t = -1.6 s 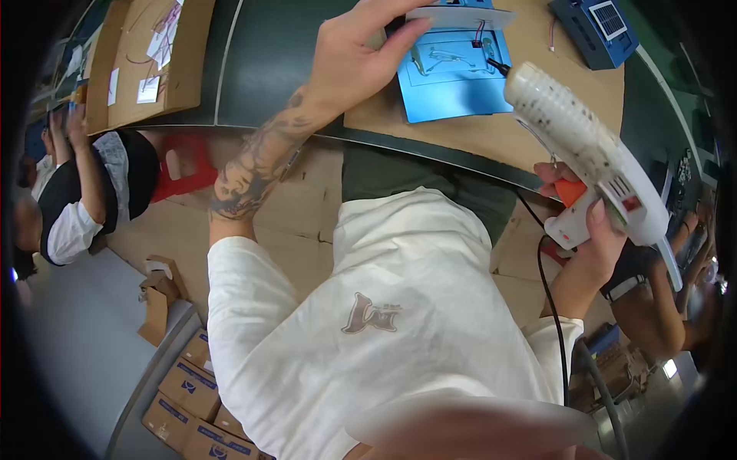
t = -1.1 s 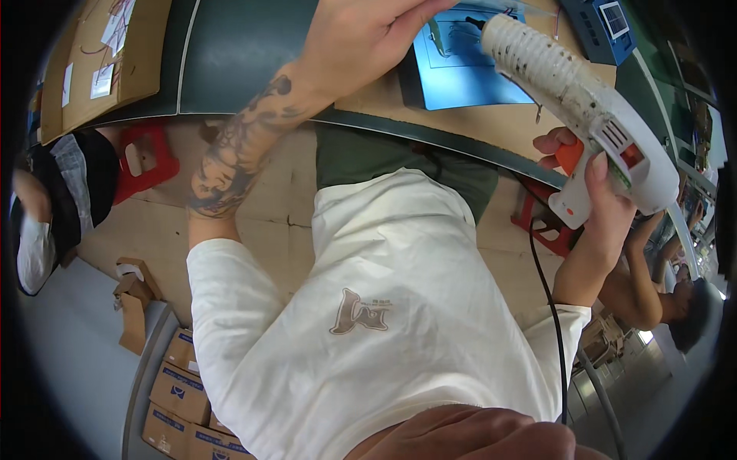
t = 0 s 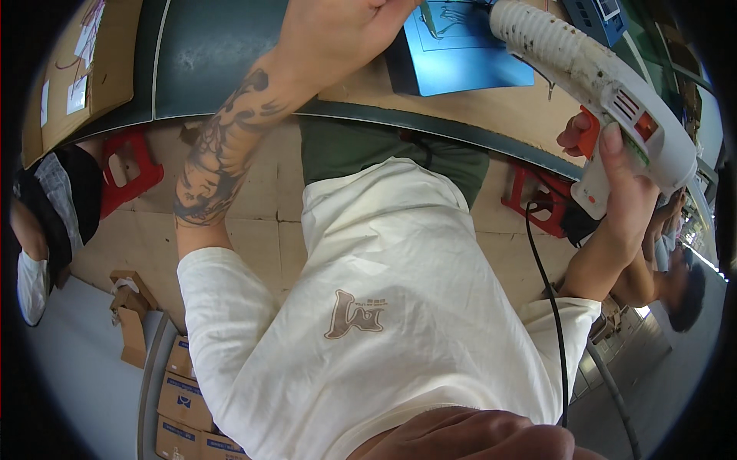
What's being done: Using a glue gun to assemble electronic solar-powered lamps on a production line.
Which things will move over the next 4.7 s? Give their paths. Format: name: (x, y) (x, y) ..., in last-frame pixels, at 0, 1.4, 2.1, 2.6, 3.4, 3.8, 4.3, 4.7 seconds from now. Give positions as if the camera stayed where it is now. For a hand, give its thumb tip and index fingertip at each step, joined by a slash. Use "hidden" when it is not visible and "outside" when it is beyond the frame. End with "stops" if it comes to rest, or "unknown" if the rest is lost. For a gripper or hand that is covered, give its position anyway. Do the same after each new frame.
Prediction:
white hot glue gun: (608, 98) (624, 105) (640, 98) (616, 137) (584, 132) stops
blue lamp housing: (461, 44) (461, 44) (461, 44) (461, 44) (452, 17) (444, 21) (472, 56) (496, 48)
white-edged solar panel: hidden hidden hidden (486, 5) (460, 20) (448, 23) (478, 55) (502, 40)
right hand: (603, 128)/(592, 102) (631, 144)/(627, 115) (636, 144)/(627, 98) (631, 177)/(598, 153) (598, 162)/(574, 150) (590, 152)/(568, 137) (585, 153)/(570, 141) (583, 155)/(568, 141)

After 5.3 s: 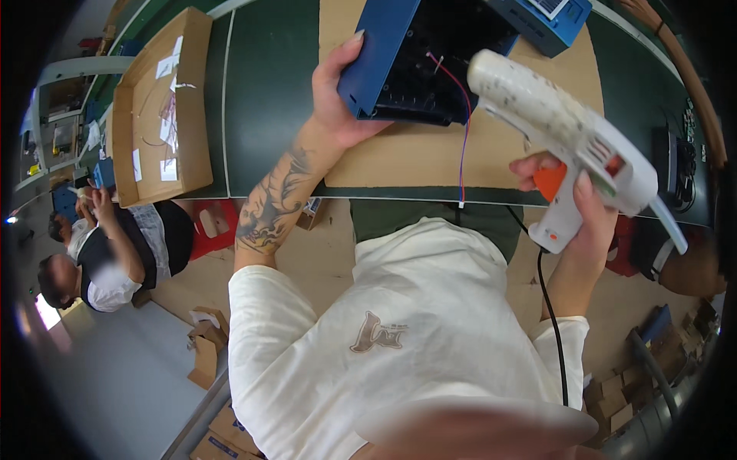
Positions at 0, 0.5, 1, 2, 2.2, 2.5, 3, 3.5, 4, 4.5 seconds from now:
white hot glue gun: (576, 140) (549, 106) (558, 104) (551, 120) (552, 121) (591, 141) (614, 142) (614, 171) (615, 175) (598, 195)
blue lamp housing: (420, 58) (409, 83) (409, 87) (410, 90) (410, 91) (421, 58) outside outside outside hidden
left hand: (342, 34)/(402, 31) (357, 29)/(409, 25) (360, 21)/(418, 18) (368, 39)/(410, 34) (366, 45)/(405, 40) (338, 23)/(417, 24) outside outside unknown
right hand: (588, 178)/(556, 155) (550, 125)/(533, 122) (549, 121)/(540, 121) (533, 135)/(524, 116) (536, 140)/(530, 115) (613, 174)/(574, 156) (620, 175)/(605, 157) (610, 197)/(600, 176) (610, 200)/(602, 179) (607, 223)/(587, 191)

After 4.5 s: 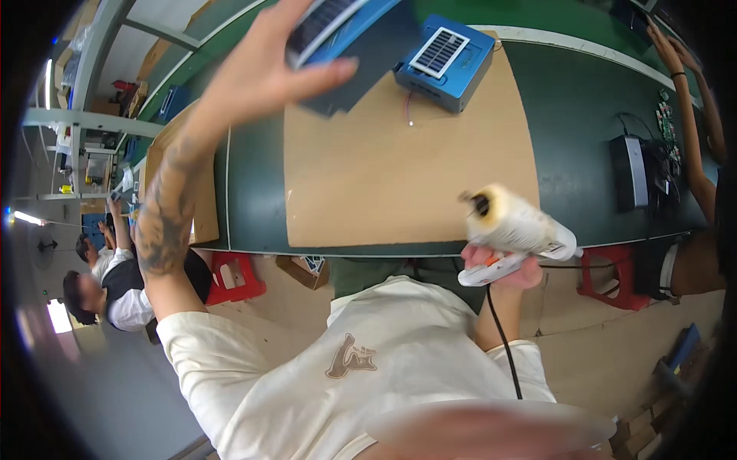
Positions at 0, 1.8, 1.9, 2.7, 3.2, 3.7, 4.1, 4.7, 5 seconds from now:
white hot glue gun: (518, 233) (506, 180) (507, 179) (509, 181) (505, 185) (466, 190) (410, 187) (394, 177) (385, 176)
blue lamp housing: (351, 48) (330, 194) stops
white-edged solar panel: (325, 23) (316, 202) (318, 201) (339, 205) (333, 172) (323, 159) hidden hidden hidden
left hand: (346, 72)/outside (316, 225)/(301, 182) (320, 227)/(306, 183) (319, 242)/(328, 221) (312, 187)/(318, 173) (309, 175)/(301, 154) (303, 173)/(303, 152) stops
right hand: (538, 261)/(500, 232) (523, 215)/(496, 206) (525, 213)/(498, 204) (525, 209)/(499, 199) (523, 211)/(494, 205) (485, 231)/(457, 213) (405, 211)/(417, 192) (386, 201)/(403, 179) (378, 199)/(396, 186)

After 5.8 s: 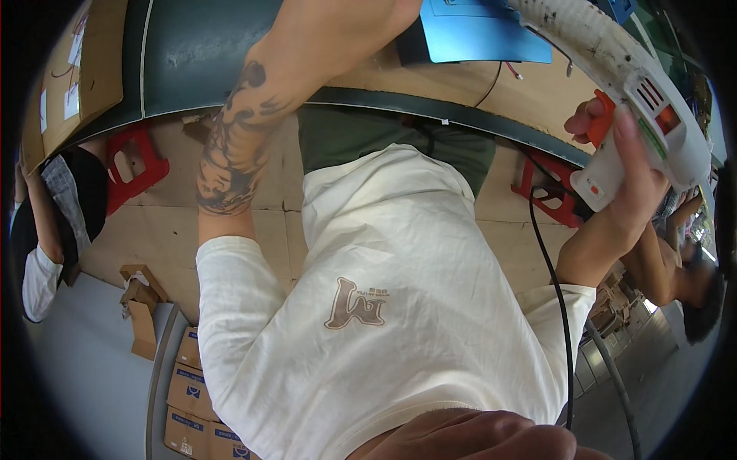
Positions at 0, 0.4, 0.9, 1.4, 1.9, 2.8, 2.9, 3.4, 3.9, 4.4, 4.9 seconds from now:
white hot glue gun: (622, 86) (639, 94) (631, 87) (639, 88) (652, 59) (638, 151) (628, 144) (599, 101) stops
blue lamp housing: (476, 21) (476, 21) (476, 21) (476, 21) (476, 21) (476, 21) (476, 21) outside outside (494, 14) (488, 12)
white-edged solar panel: hidden hidden hidden hidden hidden outside outside outside outside (476, 12) (476, 6)
left hand: outside outside outside outside outside (417, 25)/(471, 3) (421, 47)/(463, 9) (424, 87)/(479, 6) (433, 71)/outside (415, 66)/(505, 18) (428, 72)/(498, 20)
right hand: (616, 109)/(602, 91) (635, 121)/(624, 99) (638, 137)/(623, 97) (645, 129)/(637, 101) (658, 122)/(653, 97) (645, 200)/(623, 171) (635, 187)/(612, 164) (607, 133)/(587, 113) (603, 137)/(590, 120) (600, 137)/(589, 122) (605, 134)/(594, 116)

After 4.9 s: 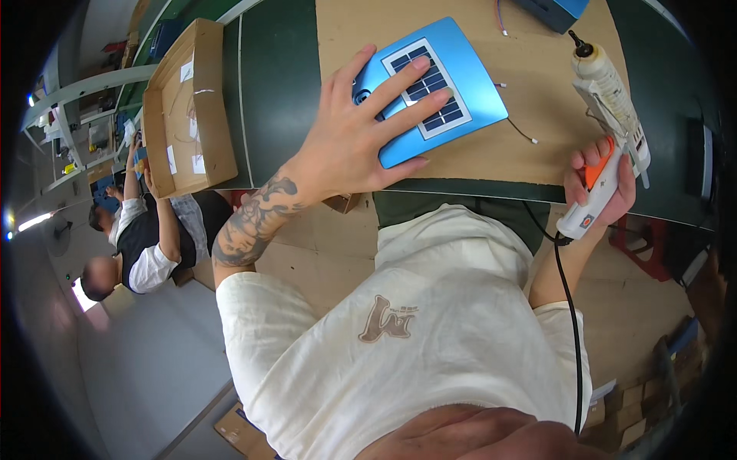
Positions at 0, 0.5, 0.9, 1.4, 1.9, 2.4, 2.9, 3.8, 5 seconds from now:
white hot glue gun: (607, 121) (627, 186) (565, 110) (535, 86) (534, 90) (535, 93) (538, 114) (632, 150) (641, 168)
blue lamp housing: (426, 94) (409, 34) (400, 59) (387, 74) (391, 77) (389, 80) (413, 63) hidden hidden
left hand: (411, 155)/(440, 95) (322, 28)/(378, 11) (326, 36)/(396, 19) (332, 39)/(390, 16) (338, 37)/(395, 17) (339, 38)/(390, 17) (347, 39)/(410, 24) unknown
right hand: (629, 159)/(605, 143) (638, 237)/(604, 208) (576, 152)/(552, 132) (528, 115)/(524, 113) (522, 118)/(525, 119) (522, 119)/(526, 120) (506, 138)/(513, 129) (637, 179)/(621, 157) (633, 199)/(626, 174)

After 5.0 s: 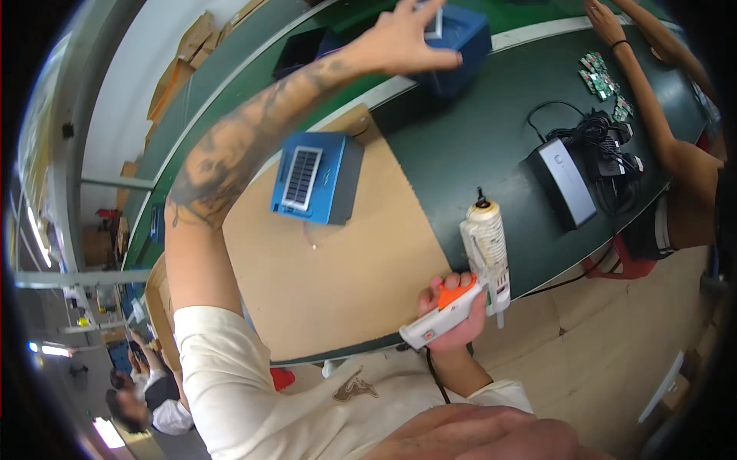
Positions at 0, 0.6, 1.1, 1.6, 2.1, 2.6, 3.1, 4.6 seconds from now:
white hot glue gun: (484, 264) (500, 266) (491, 262) (485, 250) (485, 255) (484, 255) (481, 263) (294, 334)
blue solar lamp: (451, 48) (423, 163) stops
blue lamp housing: (212, 156) (212, 156) (237, 138) (279, 333) (269, 332) stops
white-edged solar panel: (205, 153) (205, 153) (222, 135) (275, 335) (271, 332) (279, 319) (262, 309) hidden
left hand: (453, 62)/outside (296, 97)/(256, 62) (244, 156)/(211, 120) (268, 346)/(277, 309) (256, 335)/(263, 325) (256, 327)/(262, 313) (258, 322)/(248, 317) (254, 325)/(241, 315)
right hand: (488, 295)/(463, 285) (501, 286)/(484, 275) (500, 285)/(478, 281) (500, 266)/(474, 247) (494, 270)/(477, 257) (495, 271)/(477, 257) (496, 292)/(470, 275) (295, 355)/(306, 329)

